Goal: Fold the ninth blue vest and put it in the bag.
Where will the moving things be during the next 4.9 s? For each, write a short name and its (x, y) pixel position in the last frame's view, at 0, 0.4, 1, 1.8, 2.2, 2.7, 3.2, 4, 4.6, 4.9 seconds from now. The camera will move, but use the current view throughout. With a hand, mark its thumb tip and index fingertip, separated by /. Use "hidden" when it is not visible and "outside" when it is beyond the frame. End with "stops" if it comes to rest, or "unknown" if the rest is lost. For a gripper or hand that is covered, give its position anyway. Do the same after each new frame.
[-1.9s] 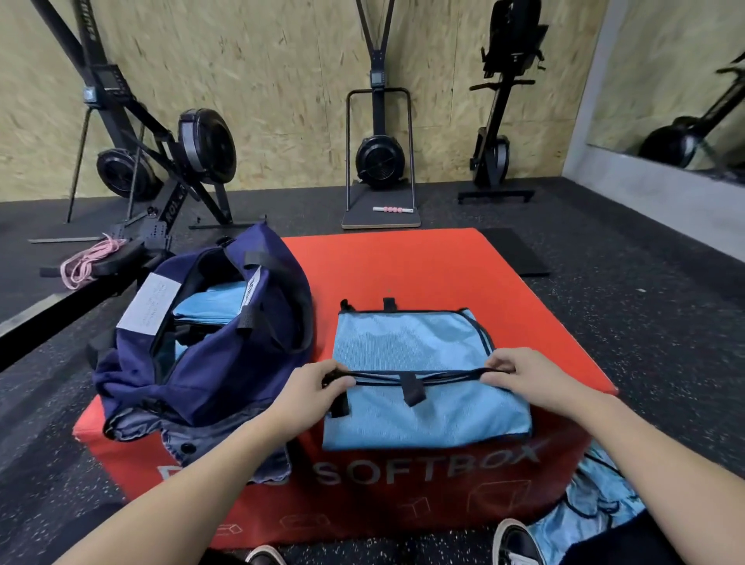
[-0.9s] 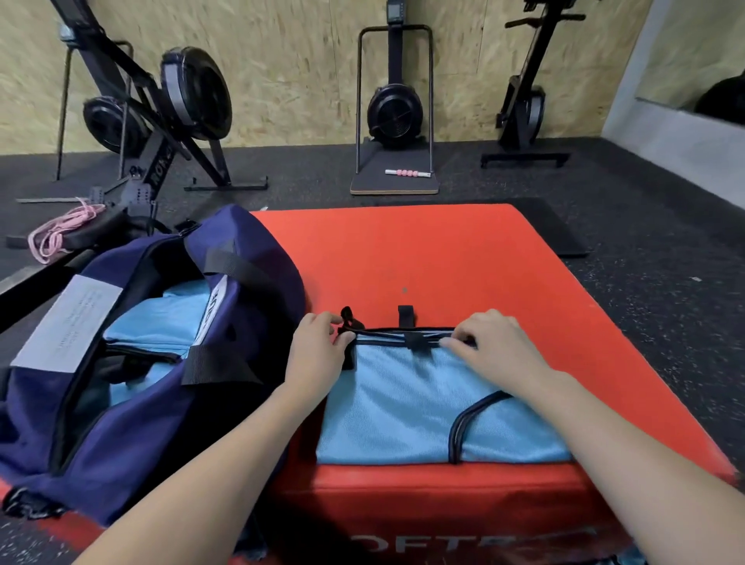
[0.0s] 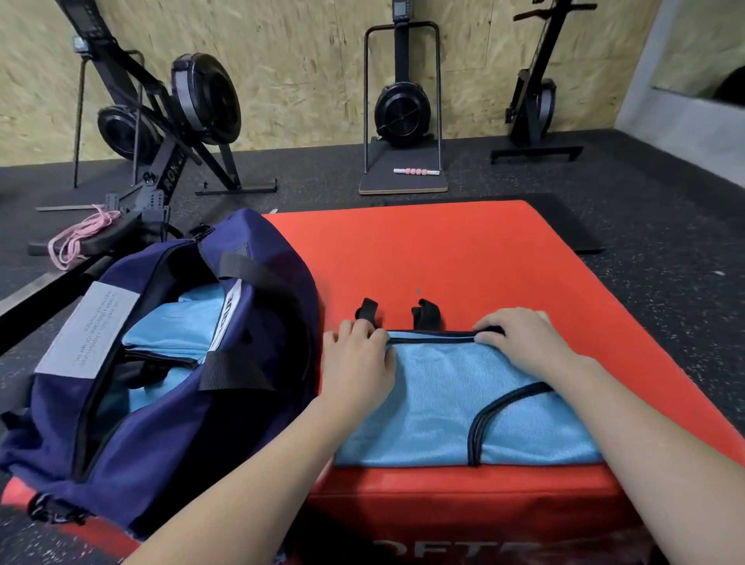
light blue vest with black trim: (456, 400) (456, 401) (465, 381) (472, 409) (485, 429) (468, 375) (465, 378) (471, 358) (472, 352) (471, 347)
left hand: (388, 348)/(381, 349) (446, 336)/(421, 330) (484, 358)/(472, 329) (403, 504)/(402, 485) (405, 427)/(413, 430) (403, 324)/(394, 307) (412, 378)/(411, 369) (431, 392)/(430, 388) (447, 419)/(436, 395) (441, 378)/(430, 387)
right hand: (478, 329)/(472, 326) (505, 361)/(514, 364) (516, 400)/(533, 389) (552, 511)/(532, 485) (563, 443)/(567, 447) (501, 327)/(506, 335) (495, 332)/(503, 327) (495, 364)/(493, 350) (465, 408)/(474, 412) (489, 415)/(488, 392)

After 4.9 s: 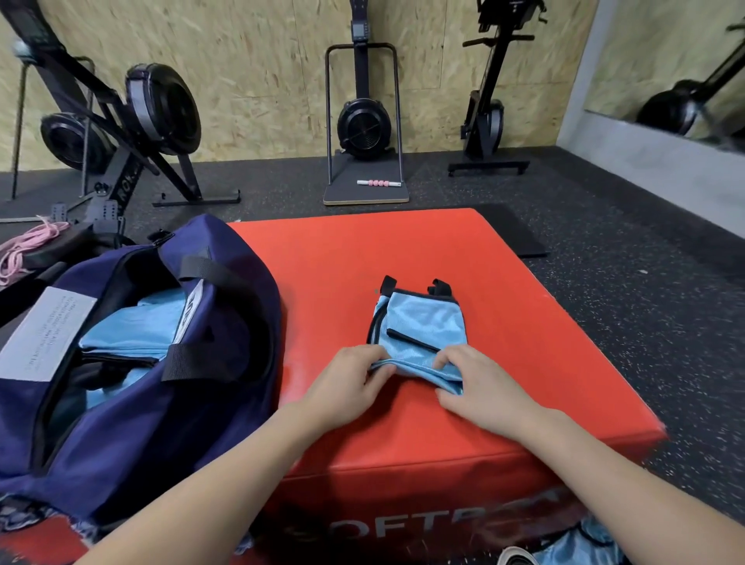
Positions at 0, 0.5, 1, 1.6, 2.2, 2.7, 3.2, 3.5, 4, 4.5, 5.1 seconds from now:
light blue vest with black trim: (419, 334) (425, 368) (429, 370) (426, 379) (410, 379) (366, 345) (151, 333) outside (133, 317) (109, 310) (109, 310)
navy duffel bag: (134, 367) (134, 367) (134, 367) (134, 367) (134, 367) (134, 367) (134, 367) (134, 367) (134, 367) (119, 365) (141, 371)
left hand: (393, 364)/(384, 373) (393, 342)/(391, 340) (397, 348)/(413, 342) (422, 374)/(414, 378) (403, 359)/(411, 346) (335, 346)/(348, 313) (128, 340)/(129, 320) outside (96, 315)/(105, 306) outside/(5, 263) (20, 304)/(38, 294)
right hand: (436, 394)/(435, 374) (453, 345)/(455, 349) (445, 345)/(453, 350) (431, 364)/(446, 353) (421, 380)/(400, 356) (407, 349)/(422, 327) (256, 312)/(238, 306) (75, 316)/(70, 299) (184, 311)/(191, 300) (170, 251)/(184, 272) (177, 273)/(192, 289)

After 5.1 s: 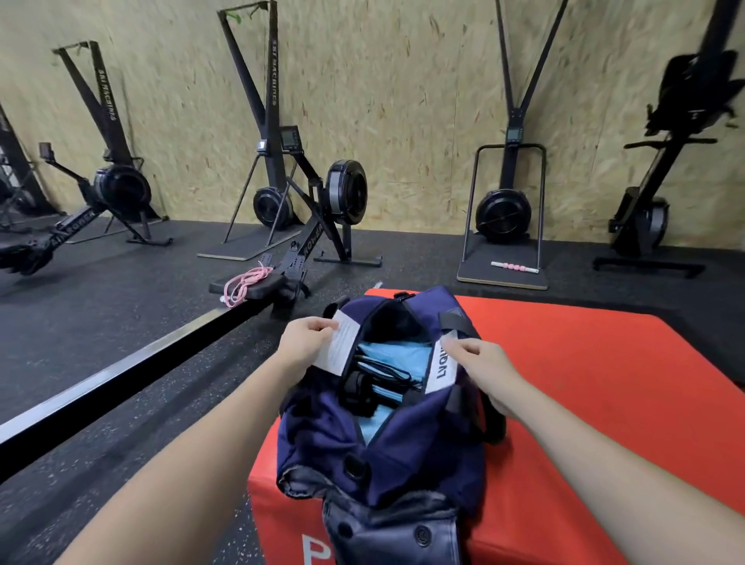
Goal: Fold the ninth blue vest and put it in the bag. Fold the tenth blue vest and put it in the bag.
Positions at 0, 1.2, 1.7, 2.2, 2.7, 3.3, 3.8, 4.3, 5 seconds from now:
light blue vest with black trim: hidden outside outside outside outside hidden outside outside (630, 435)
navy duffel bag: (384, 408) (436, 379) stops
left hand: (327, 338)/(339, 333) outside outside outside outside outside outside outside/(707, 83) (529, 275)/(526, 280)
right hand: (441, 339)/(441, 353) outside outside outside outside unknown

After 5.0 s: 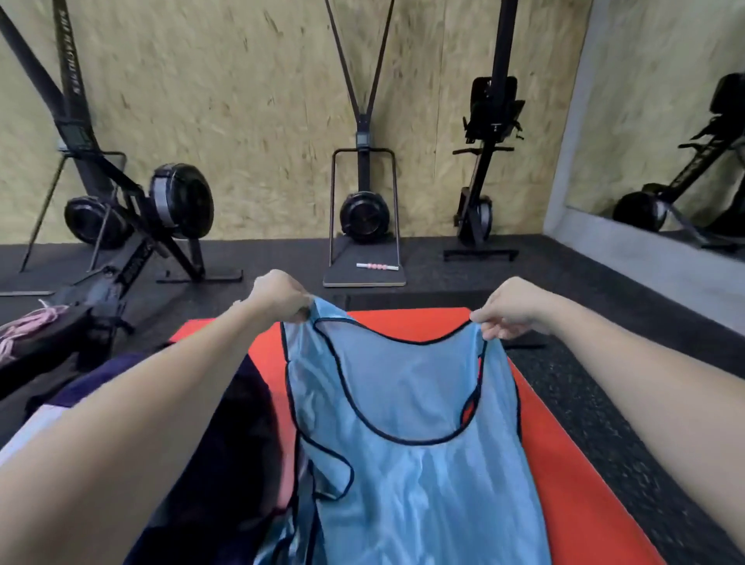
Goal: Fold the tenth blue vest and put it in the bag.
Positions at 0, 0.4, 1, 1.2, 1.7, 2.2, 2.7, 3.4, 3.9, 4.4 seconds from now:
light blue vest with black trim: (413, 460) (402, 453) (405, 485) (405, 487) (410, 455) (415, 384) (432, 438) (425, 431) stops
left hand: (309, 301)/(308, 307) (351, 316)/(346, 277) outside outside (341, 487)/(356, 480) (347, 278)/(347, 275) (361, 445)/(354, 454) (400, 553)/(403, 535) (408, 505)/(413, 504) (375, 477)/(379, 469)
right hand: (474, 319)/(484, 321) (416, 327)/(428, 291) outside outside (511, 530)/(493, 516) (607, 283)/(593, 284) (535, 448)/(528, 445) (427, 543)/(427, 537) (419, 525)/(424, 508) (471, 488)/(458, 476)

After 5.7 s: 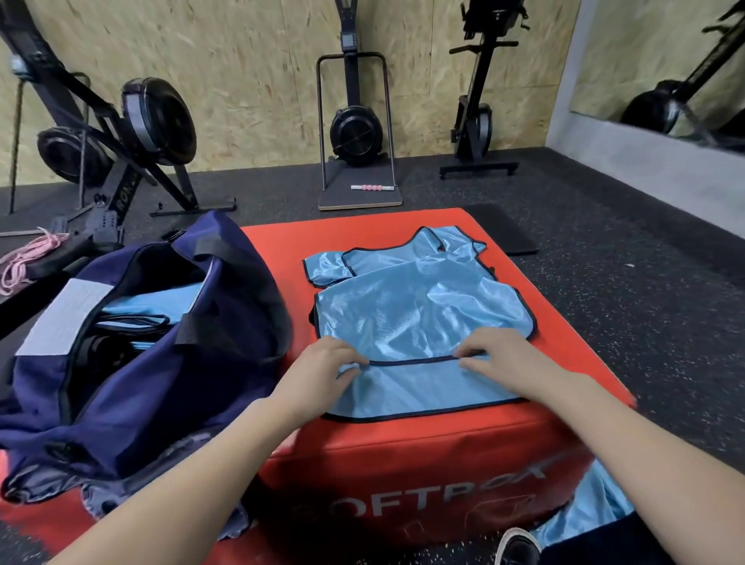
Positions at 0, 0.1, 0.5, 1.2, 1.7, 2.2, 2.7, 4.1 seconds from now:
light blue vest with black trim: (419, 320) (418, 321) (416, 319) (417, 322) (421, 329) (416, 328) (420, 311) (411, 167)
left hand: (359, 369)/(365, 361) (363, 365)/(370, 353) (359, 361)/(360, 362) (314, 351)/(332, 357) (321, 414)/(333, 413) (354, 428)/(340, 406) (319, 375)/(327, 375) outside
right hand: (458, 363)/(454, 360) (439, 360)/(438, 358) (393, 361)/(400, 358) (508, 335)/(496, 330) (548, 407)/(528, 399) (543, 390)/(542, 390) (546, 375)/(531, 369) outside

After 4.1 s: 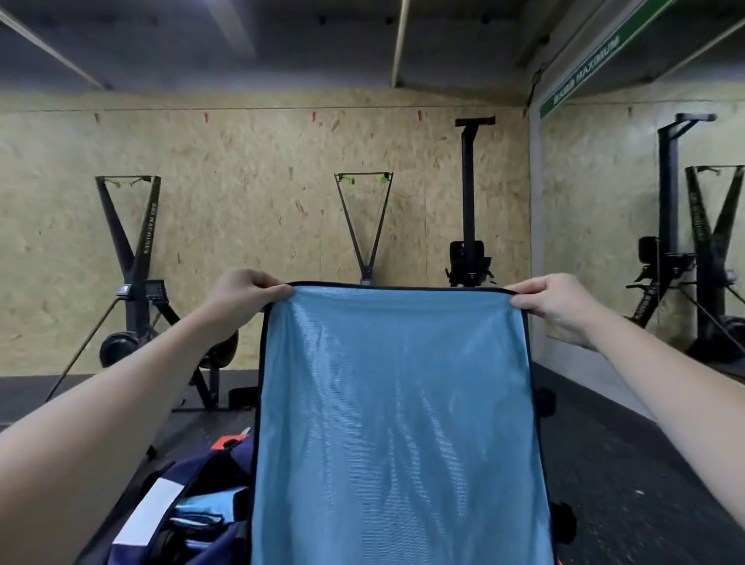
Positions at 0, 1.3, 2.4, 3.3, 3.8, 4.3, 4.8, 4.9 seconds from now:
light blue vest with black trim: (398, 431) (401, 444) outside outside outside outside outside outside
left hand: (295, 287)/(289, 293) (324, 350)/(328, 348) (309, 515)/(318, 511) (336, 519)/(340, 514) (340, 511)/(342, 502) (351, 512)/(348, 500) outside/(356, 550) outside/(345, 550)
right hand: (512, 306)/(504, 294) (465, 348)/(471, 350) (542, 532)/(533, 525) (498, 533)/(500, 532) (500, 529)/(505, 526) (484, 515)/(499, 507) outside/(484, 549) outside/(487, 549)

